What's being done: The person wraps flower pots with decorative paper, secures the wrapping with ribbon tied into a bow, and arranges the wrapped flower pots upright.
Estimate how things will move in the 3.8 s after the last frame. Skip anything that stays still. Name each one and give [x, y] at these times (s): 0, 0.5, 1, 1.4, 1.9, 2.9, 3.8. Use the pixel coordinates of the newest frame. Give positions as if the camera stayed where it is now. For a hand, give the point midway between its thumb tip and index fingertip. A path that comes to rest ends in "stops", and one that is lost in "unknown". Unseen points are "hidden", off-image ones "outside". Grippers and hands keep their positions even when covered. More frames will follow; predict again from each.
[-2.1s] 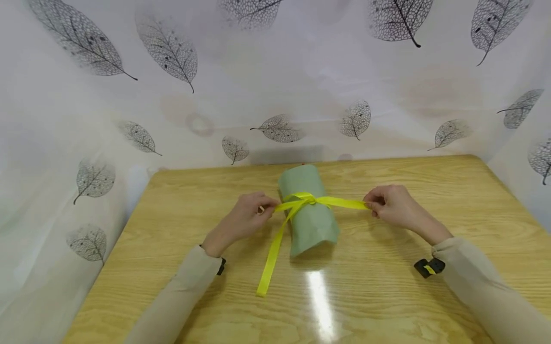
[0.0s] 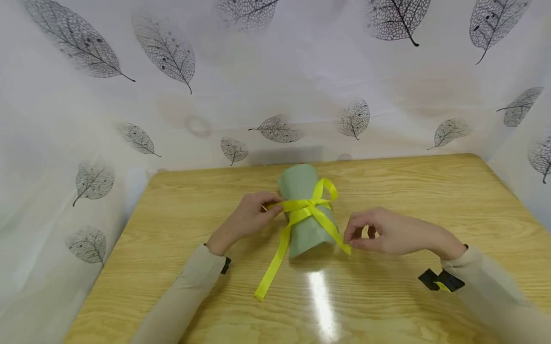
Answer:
flower pot wrapped in green paper: [307, 210] [307, 210] [305, 211] [306, 212] [305, 212] [311, 193] [303, 191]
left hand: [284, 208] [280, 207] [281, 215] [278, 215] [270, 197] [303, 204] [294, 199]
right hand: [349, 241] [330, 191] [341, 203] [346, 202] [335, 183] [319, 199] [315, 204]

